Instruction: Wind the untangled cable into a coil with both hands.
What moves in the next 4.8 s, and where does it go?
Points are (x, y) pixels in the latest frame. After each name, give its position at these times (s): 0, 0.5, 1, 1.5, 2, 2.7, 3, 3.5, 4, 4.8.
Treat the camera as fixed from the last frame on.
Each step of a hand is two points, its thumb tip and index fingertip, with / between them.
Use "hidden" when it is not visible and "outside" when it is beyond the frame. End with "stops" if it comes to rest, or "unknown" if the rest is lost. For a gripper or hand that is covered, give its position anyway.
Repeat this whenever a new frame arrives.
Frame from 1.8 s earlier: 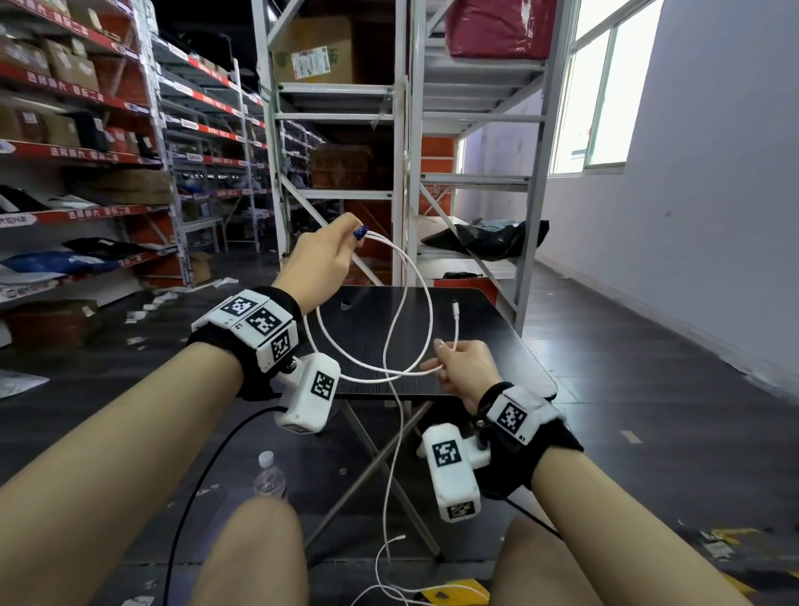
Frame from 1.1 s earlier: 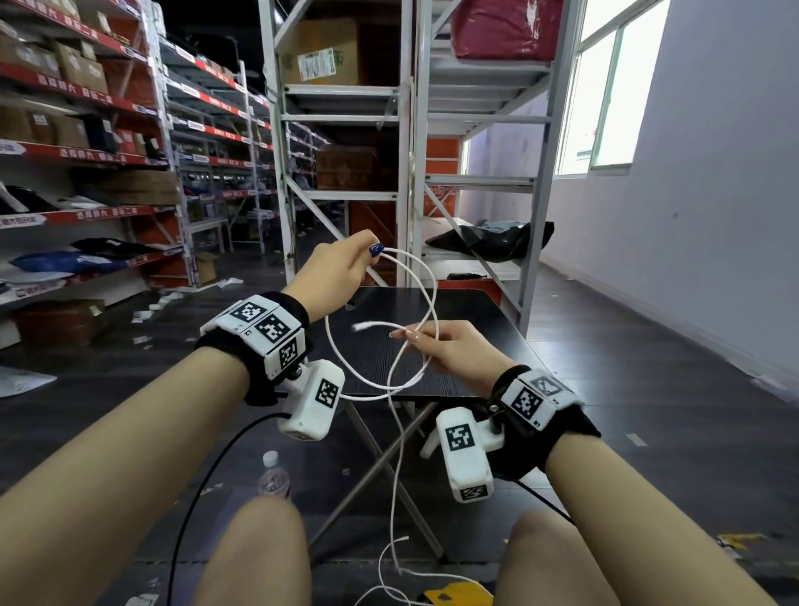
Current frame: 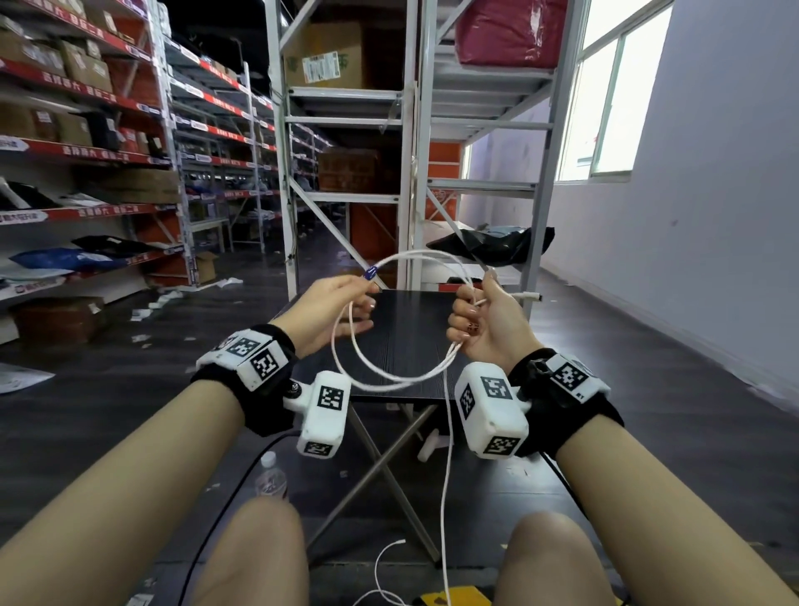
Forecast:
white cable: (402, 381) (417, 350) (422, 372) (415, 382) (395, 404) (395, 480) (390, 482) (386, 481) (401, 418) (414, 363)
left hand: (372, 283)/(380, 295) (347, 283)/(344, 307) (357, 308)/(371, 318) (344, 319)/(355, 323) (342, 337)/(353, 342) (368, 365)/(383, 384) (387, 378)/(400, 395) (372, 366)/(381, 376) (365, 360)/(374, 365) (412, 388)/(412, 365)
right hand: (491, 267)/(470, 298) (512, 290)/(474, 297) (517, 309)/(473, 318) (486, 310)/(441, 335) (447, 325)/(418, 354) (416, 346)/(401, 382) (400, 362)/(392, 398) (395, 358)/(389, 403) (456, 319)/(456, 348) (446, 327)/(451, 337)

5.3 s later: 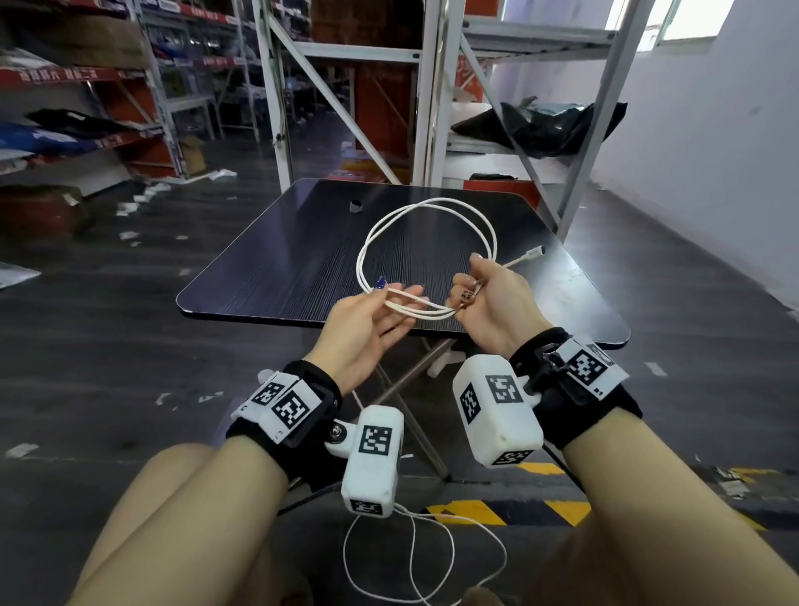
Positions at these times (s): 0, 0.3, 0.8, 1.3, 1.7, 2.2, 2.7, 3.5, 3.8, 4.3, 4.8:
white cable: (427, 312) (416, 301) (411, 331) (424, 346) (421, 341) (427, 362) (429, 344) (341, 437) (375, 446) (388, 425) (414, 425)
left hand: (386, 286)/(405, 286) (351, 242)/(359, 239) (362, 252)/(378, 280) (372, 294)/(384, 305) (366, 299)/(374, 290) (381, 313)/(398, 316) (376, 299)/(385, 290) (356, 309)/(329, 319) (388, 319)/(360, 326) (415, 256)/(388, 289) (421, 198)/(410, 242)
right hand: (469, 262)/(477, 271) (466, 260)/(481, 270) (468, 264)/(480, 276) (500, 267)/(501, 290) (482, 268)/(490, 285) (494, 282)/(502, 299) (489, 303)/(497, 318) (454, 307)/(447, 282) (400, 272)/(373, 266) (423, 243)/(413, 303) (443, 236)/(468, 277)

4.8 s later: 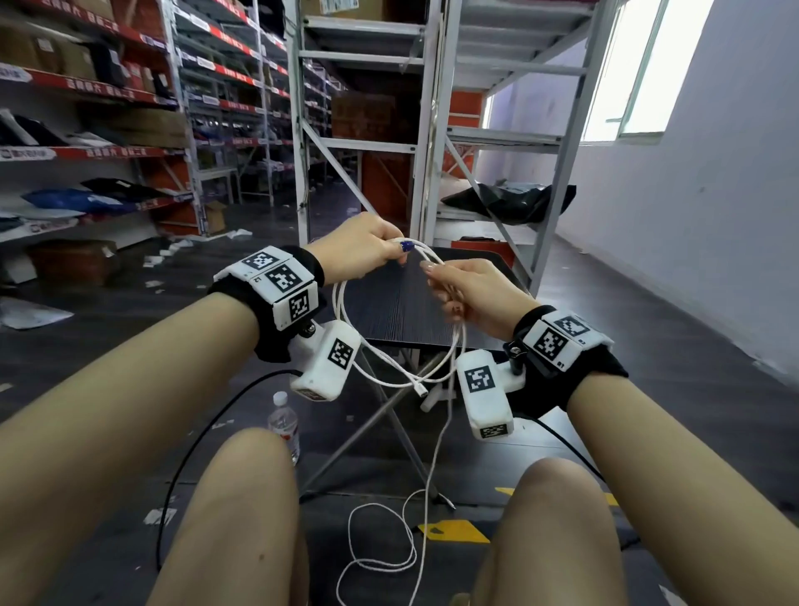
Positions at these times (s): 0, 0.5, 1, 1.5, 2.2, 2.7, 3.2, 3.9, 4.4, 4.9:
white cable: (402, 379) (398, 351) (397, 342) (399, 343) (401, 339) (400, 340) (404, 349) (408, 353) (398, 336) (392, 319)
left hand: (408, 244)/(401, 267) (385, 240)/(381, 258) (373, 238)/(376, 250) (371, 231)/(370, 246) (374, 228)/(373, 243) (370, 231)/(371, 244) (366, 229)/(370, 241) (358, 230)/(361, 239) (341, 225)/(346, 234) (326, 224)/(332, 230)
right hand: (420, 265)/(433, 286) (439, 259)/(440, 282) (443, 262)/(439, 283) (443, 257)/(452, 289) (449, 256)/(450, 283) (445, 256)/(448, 287) (439, 255)/(443, 289) (465, 250)/(447, 290) (455, 307)/(432, 261) (432, 293)/(416, 269)

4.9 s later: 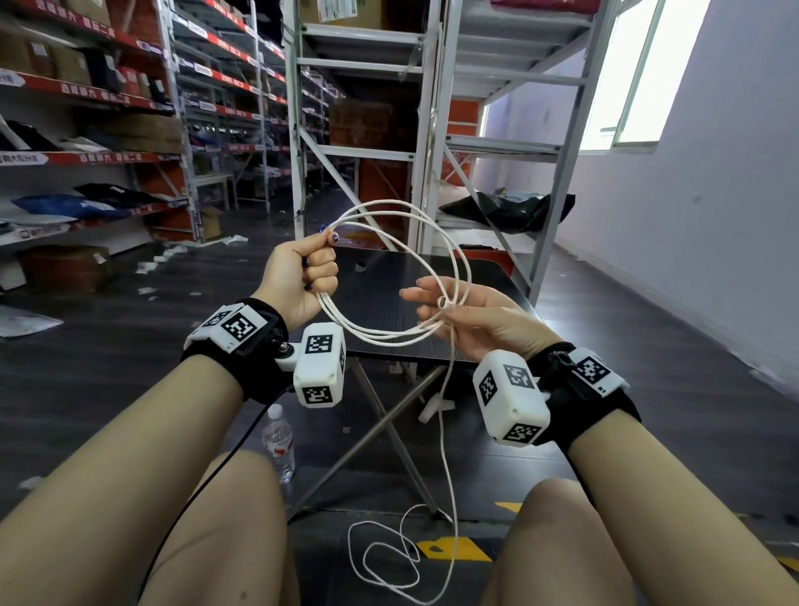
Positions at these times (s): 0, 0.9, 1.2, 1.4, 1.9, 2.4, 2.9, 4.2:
white cable: (393, 336) (399, 346) (409, 419) (407, 445) (400, 437) (400, 433) (394, 408) (409, 333)
left hand: (325, 236)/(330, 243) (345, 274)/(342, 292) (367, 294)/(387, 331) (397, 302)/(398, 346) (391, 295)/(384, 322) (387, 300)/(384, 319) (381, 286)/(376, 310) (385, 316)/(400, 318)
right hand: (437, 311)/(419, 285) (456, 253)/(448, 266) (433, 304)/(435, 320) (423, 317)/(420, 337) (423, 316)/(406, 337) (425, 316)/(409, 343) (432, 284)/(438, 309) (461, 295)/(460, 314)

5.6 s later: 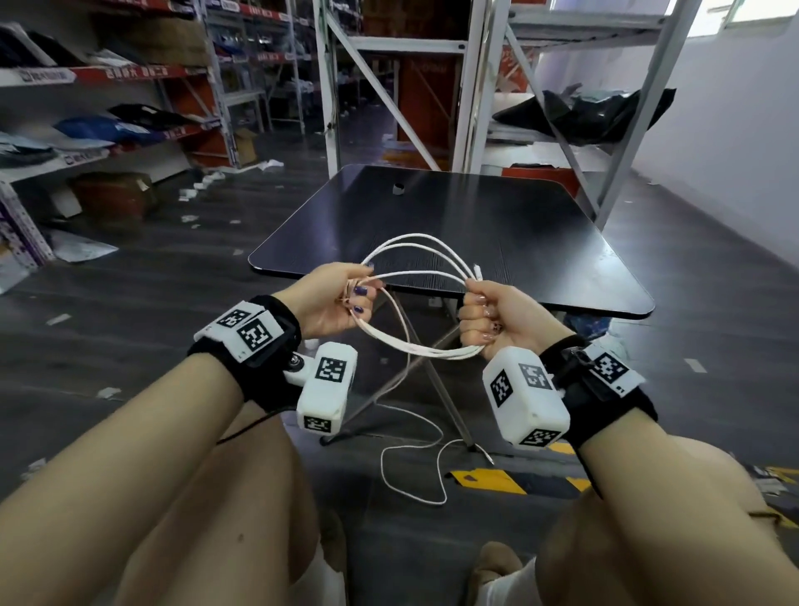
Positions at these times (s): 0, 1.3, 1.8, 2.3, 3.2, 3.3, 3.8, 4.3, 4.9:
white cable: (422, 350) (377, 384) (418, 358) (437, 385) (433, 341) (434, 339) (435, 342) (438, 332) (443, 320)
left hand: (372, 275)/(380, 287) (385, 240)/(366, 273) (417, 222)/(412, 245) (465, 225)/(433, 258) (435, 159)/(408, 203) (434, 156)/(405, 202) (418, 154)/(408, 198) (407, 166)/(393, 200) (404, 163)/(410, 188)
right hand: (461, 287)/(487, 306) (402, 328)/(402, 338) (464, 254)/(463, 288) (459, 268)/(464, 308) (438, 213)/(478, 244) (440, 207)/(488, 234) (486, 189)/(503, 220) (509, 168)/(514, 216) (509, 162)/(514, 199)

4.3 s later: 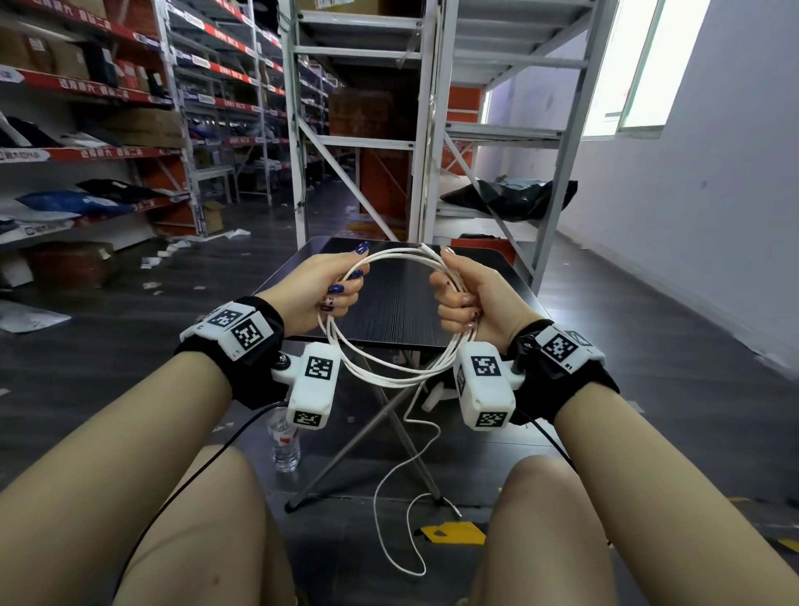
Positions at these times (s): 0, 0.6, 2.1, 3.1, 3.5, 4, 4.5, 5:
white cable: (395, 376) (398, 367) (413, 324) (419, 321) (418, 336) (411, 337) (409, 343) (364, 386)
left hand: (366, 248)/(356, 274) (364, 246)/(369, 265) (356, 263)/(382, 295) (382, 322)/(365, 322) (390, 340)/(411, 339) (395, 324)/(398, 326) (375, 310)/(380, 309) (335, 290)/(334, 317)
right hand: (441, 250)/(445, 285) (441, 246)/(446, 272) (479, 241)/(482, 271) (468, 266)/(470, 287) (468, 275)/(471, 299) (466, 276)/(463, 302) (452, 295)/(454, 315) (407, 349)/(401, 368)

